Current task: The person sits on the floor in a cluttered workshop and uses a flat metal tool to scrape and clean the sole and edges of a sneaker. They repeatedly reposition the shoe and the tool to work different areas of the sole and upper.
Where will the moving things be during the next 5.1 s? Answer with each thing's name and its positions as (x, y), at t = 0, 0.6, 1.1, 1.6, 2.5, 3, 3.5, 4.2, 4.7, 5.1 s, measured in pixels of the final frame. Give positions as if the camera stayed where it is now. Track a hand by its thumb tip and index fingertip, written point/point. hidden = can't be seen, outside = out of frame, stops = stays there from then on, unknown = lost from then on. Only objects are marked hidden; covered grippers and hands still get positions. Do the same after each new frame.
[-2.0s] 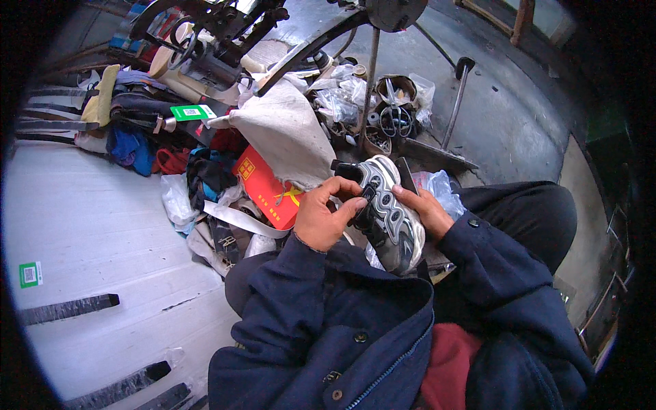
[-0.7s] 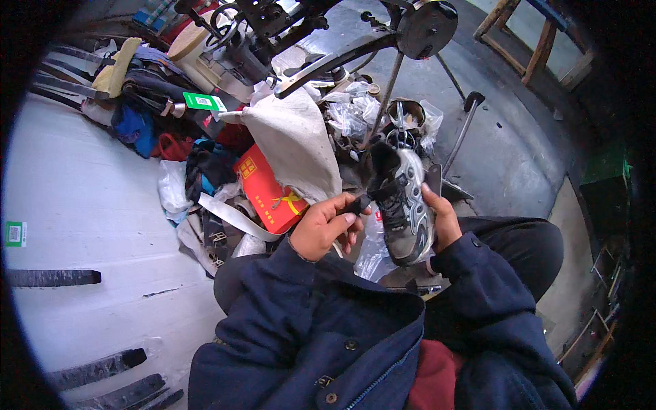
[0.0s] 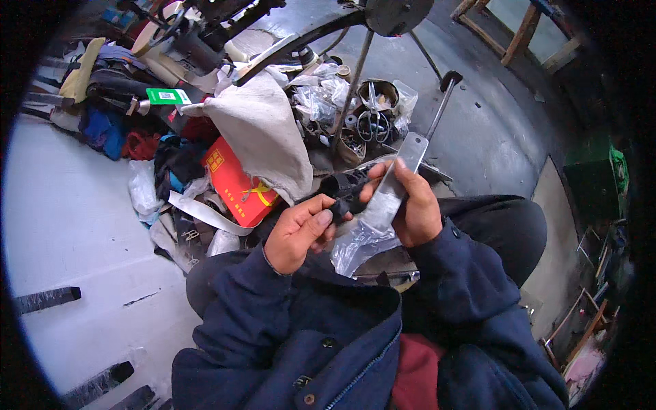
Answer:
grey and black sneaker: (346, 193) (361, 194) (348, 203) (349, 192) (358, 210) (351, 222) (354, 220) (359, 204) (363, 216) (363, 206)
flat metal blade: (397, 179) (402, 177) (403, 176) (403, 177) (410, 174) (362, 192) (373, 185) (398, 184) (402, 179) (404, 180)
left hand: (329, 213)/(346, 215) (343, 223)/(357, 220) (346, 224)/(359, 225) (349, 225)/(361, 227) (344, 223)/(358, 228) (333, 224)/(338, 223) (344, 223)/(340, 211) (335, 221)/(334, 216) (342, 224)/(338, 221) (343, 225)/(339, 222)
right hand: (401, 160)/(374, 171) (384, 177)/(383, 167) (382, 179)/(380, 169) (379, 182)/(376, 174) (390, 183)/(380, 177) (352, 228)/(349, 219) (357, 217)/(356, 215) (400, 167)/(368, 179) (378, 184)/(373, 177) (374, 189)/(374, 180)

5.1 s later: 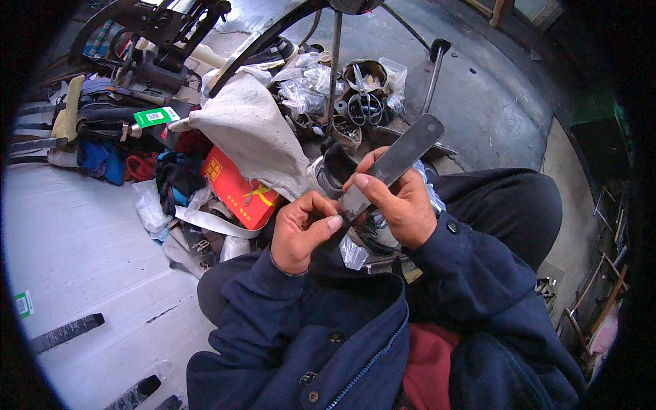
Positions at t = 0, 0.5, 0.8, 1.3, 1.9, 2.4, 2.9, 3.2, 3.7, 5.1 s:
grey and black sneaker: (354, 200) (348, 184) (341, 190) (337, 188) (336, 189) (337, 192) (344, 189) (338, 188) (337, 186) (361, 229)
flat metal blade: (393, 166) (395, 164) (394, 163) (392, 166) (394, 163) (388, 161) (395, 158) (389, 161) (382, 168) (361, 171)
left hand: (334, 223)/(331, 219) (332, 223)/(331, 217) (333, 222)/(330, 216) (330, 219)/(329, 214) (330, 220)/(328, 214) (332, 223)/(330, 218) (331, 228)/(329, 219) (331, 231)/(330, 223) (326, 228)/(327, 221) (309, 201)/(317, 204)
right hand: (361, 180)/(362, 170) (366, 176)/(363, 165) (363, 177)/(362, 167) (359, 187)/(357, 176) (363, 181)/(358, 171) (357, 176)/(353, 166) (369, 168)/(361, 160) (358, 177)/(353, 167) (358, 188)/(351, 181) (349, 208)/(351, 211)

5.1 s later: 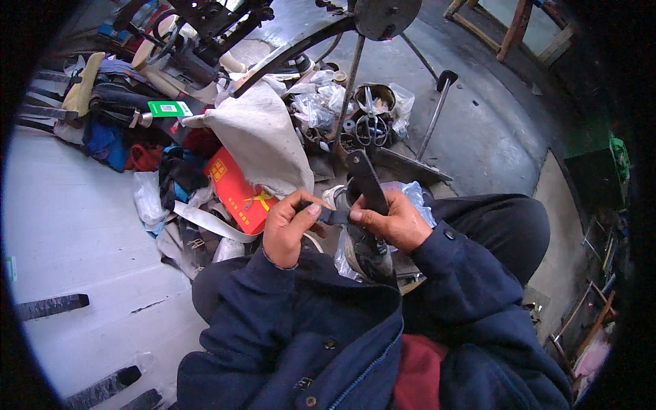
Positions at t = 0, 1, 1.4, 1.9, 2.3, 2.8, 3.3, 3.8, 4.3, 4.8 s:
grey and black sneaker: (363, 238) (361, 240) (354, 185) (362, 219) (357, 205) (363, 201) (371, 204) (367, 202) (378, 201) (374, 200)
flat metal blade: (368, 184) (399, 177) (400, 177) (400, 179) (401, 178) (401, 178) (400, 178) (389, 187) (401, 180) (401, 179)
left hand: (318, 207)/(325, 210) (328, 214)/(333, 218) (322, 211)/(326, 218) (323, 214)/(324, 219) (319, 214)/(321, 219) (324, 214)/(328, 220) (332, 212)/(335, 218) (324, 205)/(337, 203) (304, 190)/(318, 198) (312, 189)/(324, 199)
right hand: (354, 218)/(355, 221) (371, 187)/(375, 173) (372, 186)/(374, 174) (369, 188)/(372, 177) (371, 188)/(373, 176) (375, 184)/(377, 174) (375, 187)/(376, 178) (374, 204)/(370, 198) (388, 189)/(385, 186) (388, 187)/(386, 186)

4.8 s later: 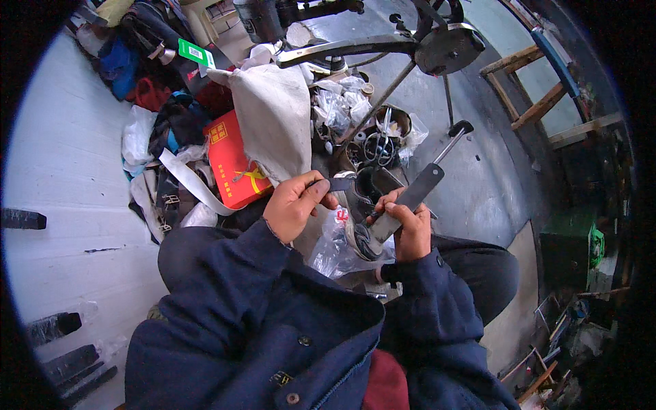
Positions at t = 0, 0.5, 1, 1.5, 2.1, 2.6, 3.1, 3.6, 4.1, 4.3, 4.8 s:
grey and black sneaker: hidden hidden hidden hidden hidden hidden hidden hidden (377, 247) (376, 237) (345, 190)
flat metal blade: (407, 202) (413, 198) (409, 193) (543, 173) (474, 177) (408, 214) (411, 185) (411, 187) (414, 188) (426, 186) (400, 183)
clear plastic bag with red print: (343, 248) (343, 248) (343, 248) (343, 248) (383, 239) (384, 238) (379, 234) (376, 237) (368, 228) (363, 218) (296, 156)
small black strap piece: hidden hidden (369, 203) (504, 176) (482, 181) (462, 185) stops
left hand: (324, 183)/(330, 196) (337, 193)/(338, 204) (355, 204)/(355, 217) (373, 271)/(376, 269) (370, 259)/(383, 237) (367, 262)/(370, 255) (352, 259)/(356, 248) (358, 258)/(370, 250) (366, 260)/(370, 249) (356, 246)/(359, 237) (320, 190)/(327, 166)
right hand: (393, 205)/(391, 204) (397, 200)/(392, 191) (386, 213)/(387, 212) (527, 177)/(524, 178) (467, 188)/(466, 189) (416, 234)/(420, 226) (426, 212)/(428, 208) (425, 214)/(424, 211) (418, 223)/(415, 218) (415, 206)/(420, 199) (386, 200)/(383, 208)

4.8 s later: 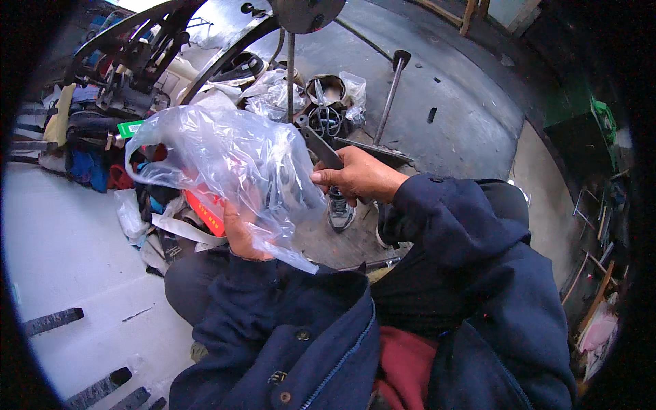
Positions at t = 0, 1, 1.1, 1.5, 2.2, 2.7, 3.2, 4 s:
grey and black sneaker: (269, 184) (210, 211) (220, 211) (271, 173) (286, 182) (296, 168) (284, 191) (264, 173)
flat metal blade: (324, 151) (278, 165) (276, 164) (305, 153) (302, 128) (322, 124) (326, 129) (291, 164)
clear plastic bag with red print: (231, 174) (319, 245) stops
left hand: (243, 197)/(244, 173) (158, 240)/(157, 231) (166, 237)/(165, 228) (227, 224)/(216, 213) (244, 201)/(244, 198) (280, 202)/(276, 198) (285, 205)/(282, 200) (285, 207)/(277, 190)
right hand: (314, 175)/(322, 182) (276, 162)/(274, 188) (274, 143)/(264, 180) (286, 144)/(290, 153) (293, 151)/(303, 153) (302, 145)/(311, 152) (304, 145)/(312, 145) (290, 190)/(297, 183)

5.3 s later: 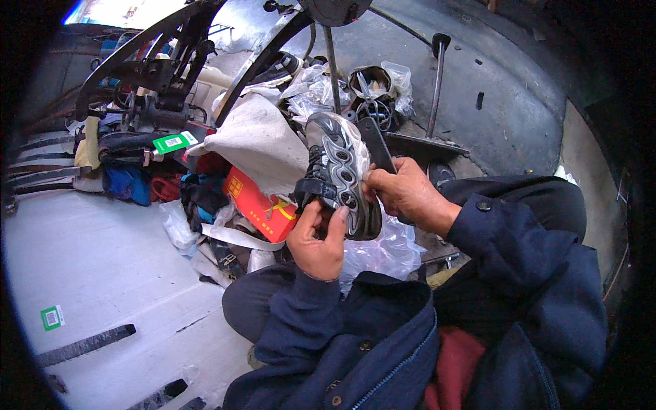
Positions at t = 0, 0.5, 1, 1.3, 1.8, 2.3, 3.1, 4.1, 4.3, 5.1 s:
grey and black sneaker: (340, 174) (345, 182) (345, 177) (355, 176) (379, 185) (383, 174) (384, 184) (384, 166) (385, 169) (381, 174)
flat metal blade: (377, 149) (400, 153) (456, 107) (414, 133) (422, 156) (418, 168) (415, 169) (421, 169) (421, 172) (418, 177)
left hand: (343, 211)/(337, 197) (344, 209)/(341, 196) (351, 208)/(344, 200) (360, 209)/(352, 198) (361, 194)/(360, 197) (362, 186)/(367, 180) (375, 204)/(374, 197) (383, 206)/(380, 194) (382, 200)/(376, 197) (356, 197)/(367, 193)
right hand: (369, 176)/(373, 195) (373, 168)/(376, 171) (443, 92)/(435, 112) (392, 153)/(394, 155) (391, 181)/(412, 176) (396, 185)/(401, 178) (399, 186)/(397, 192) (404, 181)/(400, 182) (402, 184)/(400, 179) (396, 189)/(395, 187)

